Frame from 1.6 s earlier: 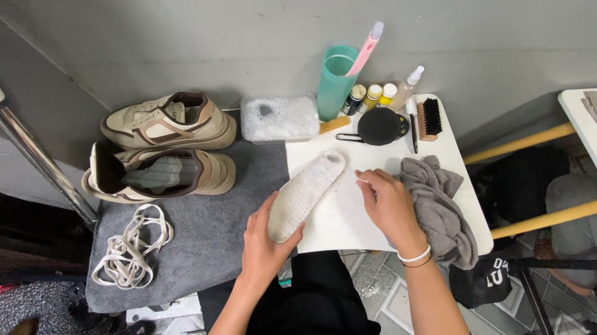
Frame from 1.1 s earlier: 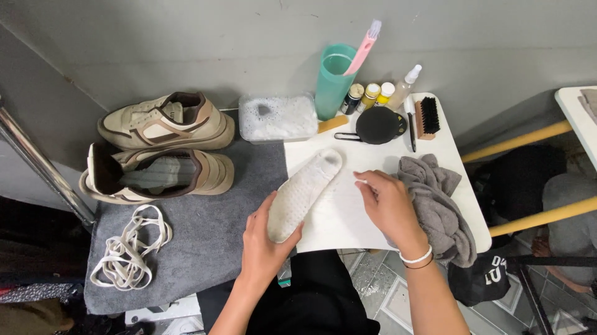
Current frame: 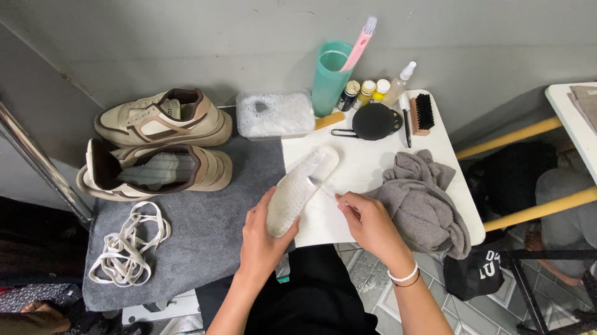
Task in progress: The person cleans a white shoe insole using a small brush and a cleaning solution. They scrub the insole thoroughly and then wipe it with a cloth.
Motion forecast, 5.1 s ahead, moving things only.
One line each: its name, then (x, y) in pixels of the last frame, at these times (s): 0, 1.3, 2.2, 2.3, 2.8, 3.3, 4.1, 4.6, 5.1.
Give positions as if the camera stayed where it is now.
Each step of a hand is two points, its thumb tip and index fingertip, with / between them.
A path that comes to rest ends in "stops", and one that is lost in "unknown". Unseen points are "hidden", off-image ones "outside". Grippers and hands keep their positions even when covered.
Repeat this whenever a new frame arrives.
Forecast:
white shoe insole: (300, 189) (299, 189) (294, 192) (293, 192) (293, 191) (288, 196) (291, 194) (290, 194) (298, 190)
small white toothbrush: (330, 193) (320, 189) (291, 144) (290, 145) (303, 158) (280, 147) (285, 148) (282, 152) (346, 171)
right hand: (341, 206)/(336, 208) (328, 203)/(324, 205) (301, 160)/(296, 146) (300, 162)/(295, 151) (309, 173)/(305, 161) (290, 165)/(284, 156) (302, 171)/(293, 157) (295, 167)/(288, 154) (358, 186)/(349, 175)

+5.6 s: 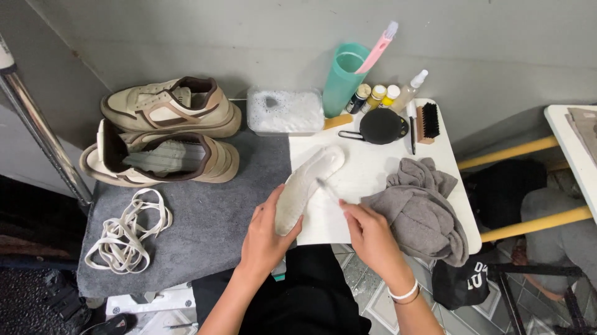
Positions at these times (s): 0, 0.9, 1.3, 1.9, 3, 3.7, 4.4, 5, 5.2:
white shoe insole: (306, 187) (304, 187) (304, 187) (299, 191) (291, 195) (302, 193) (304, 188) stops
small white toothbrush: (335, 196) (338, 172) (321, 182) (308, 151) (283, 149) (352, 181) (330, 180) stops
right hand: (347, 216)/(337, 207) (347, 192)/(342, 177) (328, 199)/(322, 194) (322, 167)/(313, 154) (296, 165)/(288, 152) (363, 194)/(357, 183) (340, 195)/(330, 187) stops

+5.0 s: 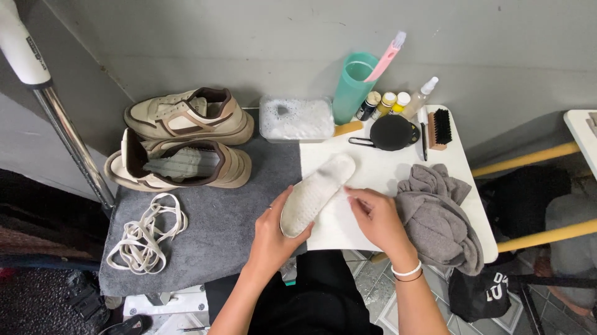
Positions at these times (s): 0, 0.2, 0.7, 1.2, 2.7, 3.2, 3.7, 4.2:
small white toothbrush: (340, 185) (341, 189) (344, 186) (363, 179) (364, 190) (351, 189) (340, 193) (354, 182)
right hand: (351, 201)/(342, 195) (347, 202)/(340, 197) (352, 201)/(342, 195) (372, 194)/(364, 185) (374, 204)/(366, 194) (361, 203)/(350, 195) (349, 206)/(340, 198) (359, 194)/(354, 187)

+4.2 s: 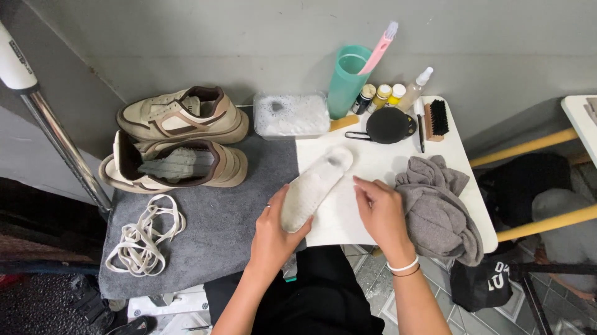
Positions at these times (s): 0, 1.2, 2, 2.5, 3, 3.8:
small white toothbrush: (352, 177) (329, 189) (336, 187) (342, 187) (349, 181) (335, 192)
right hand: (357, 189)/(351, 182) (338, 201)/(331, 190) (343, 201)/(336, 192) (349, 202)/(342, 190) (358, 196)/(352, 185) (347, 206)/(339, 194)

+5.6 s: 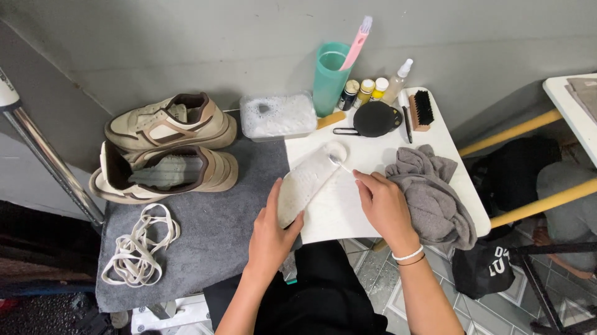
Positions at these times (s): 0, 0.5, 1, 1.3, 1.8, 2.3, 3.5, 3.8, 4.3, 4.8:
small white toothbrush: (350, 171) (332, 190) (355, 178) (349, 187) (337, 155) (332, 114) (333, 127) (329, 128) (335, 138) (358, 178)
left hand: (302, 217)/(278, 181) (302, 217)/(279, 181) (301, 218)/(277, 182) (301, 219)/(277, 182) (304, 228)/(279, 187) (301, 224)/(282, 185) (299, 227)/(278, 189) (299, 229)/(278, 189) (302, 223)/(282, 185) (309, 221)/(284, 184)
right hand: (359, 180)/(353, 174) (340, 201)/(332, 196) (364, 190)/(359, 182) (357, 199)/(351, 191) (348, 170)/(342, 156) (346, 123)/(339, 114) (345, 141)/(342, 134) (339, 138)/(334, 131) (341, 144)/(335, 137) (364, 196)/(356, 182)

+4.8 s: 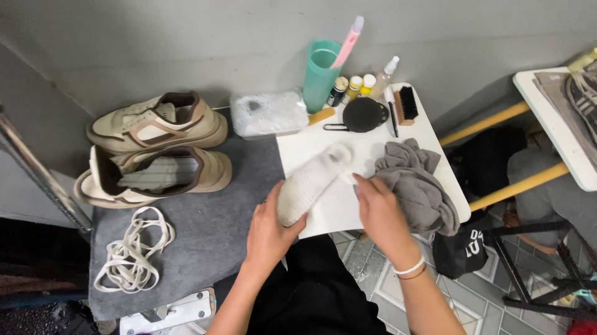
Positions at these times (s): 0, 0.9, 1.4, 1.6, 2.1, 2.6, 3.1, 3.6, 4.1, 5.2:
white shoe insole: (312, 182) (316, 180) (318, 182) (317, 182) (314, 182) (304, 183) (314, 178) (316, 177) (316, 178) (300, 187)
small white toothbrush: (353, 174) (315, 195) (347, 180) (340, 186) (326, 196) (280, 147) (268, 153) (272, 148) (276, 149) (360, 171)
left hand: (308, 217)/(281, 182) (314, 214)/(286, 186) (302, 224)/(280, 187) (298, 220)/(281, 188) (297, 222)/(279, 190) (296, 222)/(278, 191) (294, 221)/(280, 189) (297, 220)/(280, 189) (298, 219)/(279, 189) (266, 200)/(253, 184)
right hand: (359, 191)/(351, 177) (333, 210)/(318, 198) (360, 197)/(350, 182) (352, 205)/(344, 189) (343, 208)/(330, 199) (291, 162)/(281, 143) (283, 176)/(271, 154) (286, 170)/(277, 149) (290, 169)/(281, 151) (368, 193)/(366, 178)

